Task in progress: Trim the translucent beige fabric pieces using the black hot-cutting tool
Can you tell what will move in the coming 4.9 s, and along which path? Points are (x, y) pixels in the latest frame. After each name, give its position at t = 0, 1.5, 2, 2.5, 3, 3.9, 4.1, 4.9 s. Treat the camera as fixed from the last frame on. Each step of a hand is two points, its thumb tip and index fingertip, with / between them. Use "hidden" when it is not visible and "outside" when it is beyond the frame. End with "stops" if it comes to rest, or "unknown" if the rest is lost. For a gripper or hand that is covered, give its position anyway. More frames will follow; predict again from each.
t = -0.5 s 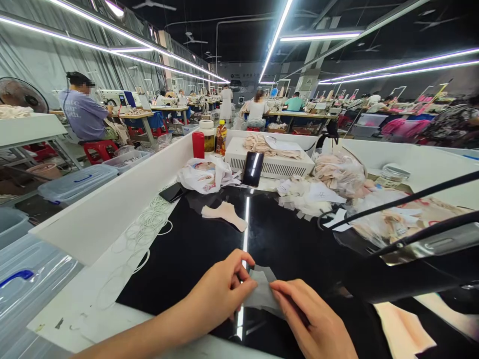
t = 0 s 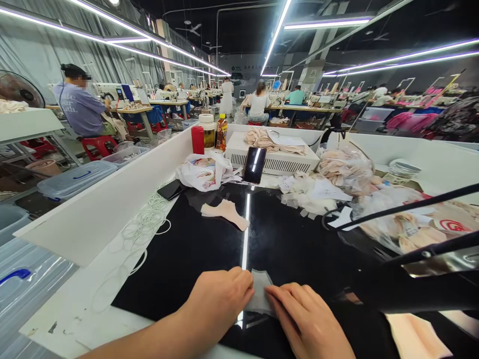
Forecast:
black hot-cutting tool: (433, 277) (433, 277) (433, 277) (433, 277) (438, 266) (354, 241) (357, 240) (343, 238)
translucent beige fabric piece: (259, 294) (263, 297) (264, 298) (269, 302) (273, 308) stops
left hand: (250, 286)/(242, 296) (259, 300)/(264, 297) (268, 307)/(265, 295) (271, 316)/(266, 301) (275, 325)/(265, 311) (276, 322)/(266, 309) stops

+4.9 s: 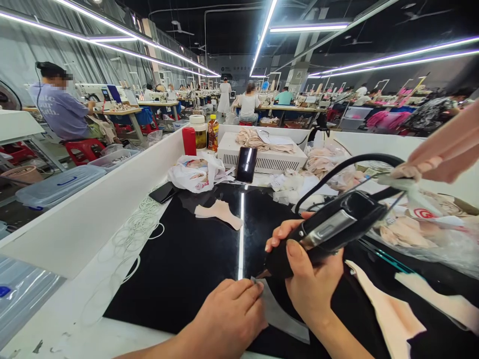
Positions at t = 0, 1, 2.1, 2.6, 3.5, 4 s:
black hot-cutting tool: (328, 232) (420, 277) (474, 324) (475, 322) (463, 305) (468, 309)
translucent beige fabric piece: (269, 304) (271, 307) (251, 295) stops
left hand: (273, 317)/(263, 307) (267, 320)/(265, 310) (294, 322)/(290, 339) (298, 326)/(290, 344) (295, 331)/(291, 346) (292, 331)/(290, 343)
right hand: (283, 235)/(304, 220) (347, 277)/(362, 251) (391, 321)/(399, 282) (395, 324)/(402, 285) (377, 300)/(396, 272) (381, 302)/(396, 270)

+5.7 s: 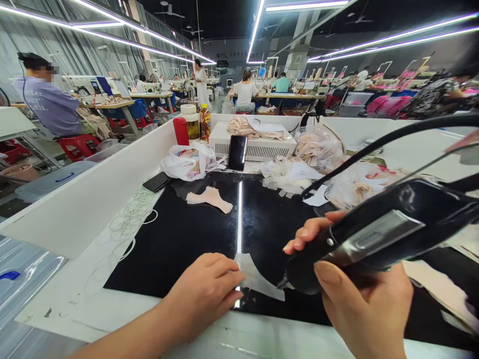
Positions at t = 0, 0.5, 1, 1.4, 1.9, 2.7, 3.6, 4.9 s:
black hot-cutting tool: (378, 234) (276, 227) (257, 230) (256, 238) (260, 231) (276, 228) (296, 215) (278, 233)
translucent beige fabric piece: (251, 275) (223, 282) (216, 284) (214, 285) (216, 284) (229, 279) (243, 275) (228, 279)
left hand: (245, 289)/(249, 282) (215, 292)/(218, 273) (199, 266)/(208, 263) (199, 266)/(210, 264) (198, 271)/(211, 271) (199, 278)/(215, 282) (228, 295)/(245, 260) (221, 316)/(251, 258)
right hand: (309, 255)/(330, 226) (229, 244)/(250, 218) (221, 237)/(234, 220) (222, 248)/(236, 226) (224, 240)/(240, 220) (240, 231)/(258, 213) (256, 219)/(276, 206) (239, 242)/(254, 223)

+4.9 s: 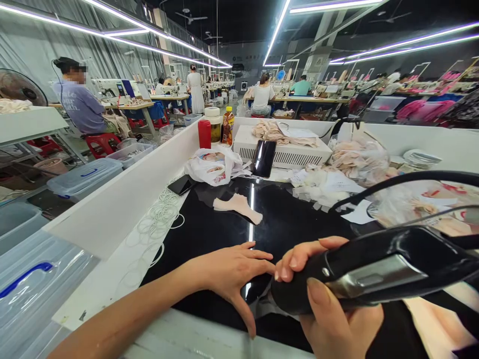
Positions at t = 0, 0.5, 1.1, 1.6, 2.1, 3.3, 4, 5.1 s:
black hot-cutting tool: (370, 269) (356, 270) (423, 257) (392, 244) (397, 254) (417, 300) (458, 277) (409, 270)
translucent beige fabric piece: (266, 301) (260, 303) (271, 283) (268, 279) (268, 280) (269, 280) (277, 277) (279, 285)
left hand: (260, 346)/(292, 279) (261, 342)/(298, 272) (250, 275)/(247, 276) (279, 325)/(281, 272) (276, 337)/(280, 273) (276, 337)/(285, 273) (265, 277)/(268, 283) (271, 301)/(281, 294)
right hand: (309, 272)/(323, 248) (295, 272)/(307, 250) (353, 250)/(374, 233) (329, 241)/(353, 229) (326, 250)/(348, 235) (341, 292)/(353, 265) (369, 258)/(409, 247) (334, 261)/(359, 246)

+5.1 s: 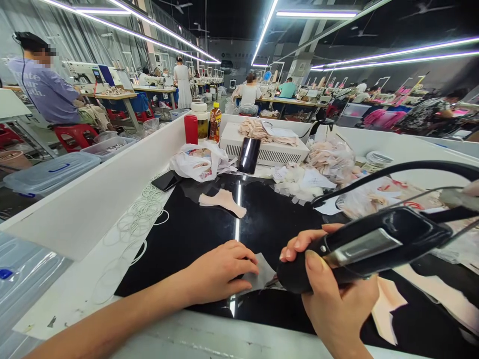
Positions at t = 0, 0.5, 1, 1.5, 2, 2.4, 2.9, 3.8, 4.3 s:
black hot-cutting tool: (359, 248) (365, 250) (362, 257) (359, 263) (397, 251) (395, 253) (416, 254) (420, 251) (414, 218)
translucent beige fabric piece: (260, 273) (262, 270) (261, 271) (259, 271) (262, 274) (267, 274) (269, 273) (270, 275) (262, 273)
left hand: (252, 288)/(261, 281) (253, 306)/(266, 287) (256, 308)/(268, 287) (259, 317)/(268, 285) (263, 322)/(258, 289) (265, 331)/(272, 289) (264, 325)/(273, 291) (260, 321)/(270, 288) (246, 262)/(251, 253)
right hand: (303, 245)/(324, 232) (310, 247)/(330, 232) (305, 253)/(322, 237) (301, 262)/(317, 242) (331, 243)/(354, 231) (333, 245)/(356, 233) (348, 243)/(375, 231) (355, 242)/(384, 231) (374, 232)/(378, 222)

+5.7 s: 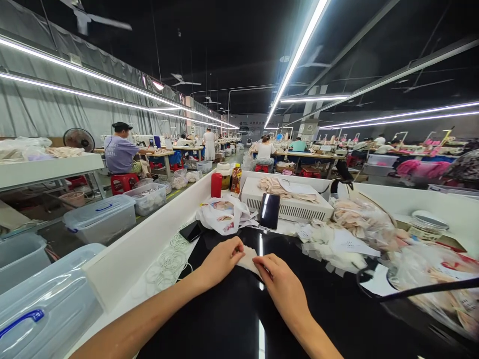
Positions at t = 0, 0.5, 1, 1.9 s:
left hand: (243, 254)/(243, 255) (243, 253)/(247, 246) (245, 250)/(244, 243) outside
right hand: (257, 260)/(252, 266) (256, 258)/(252, 265) (258, 259)/(252, 261) outside

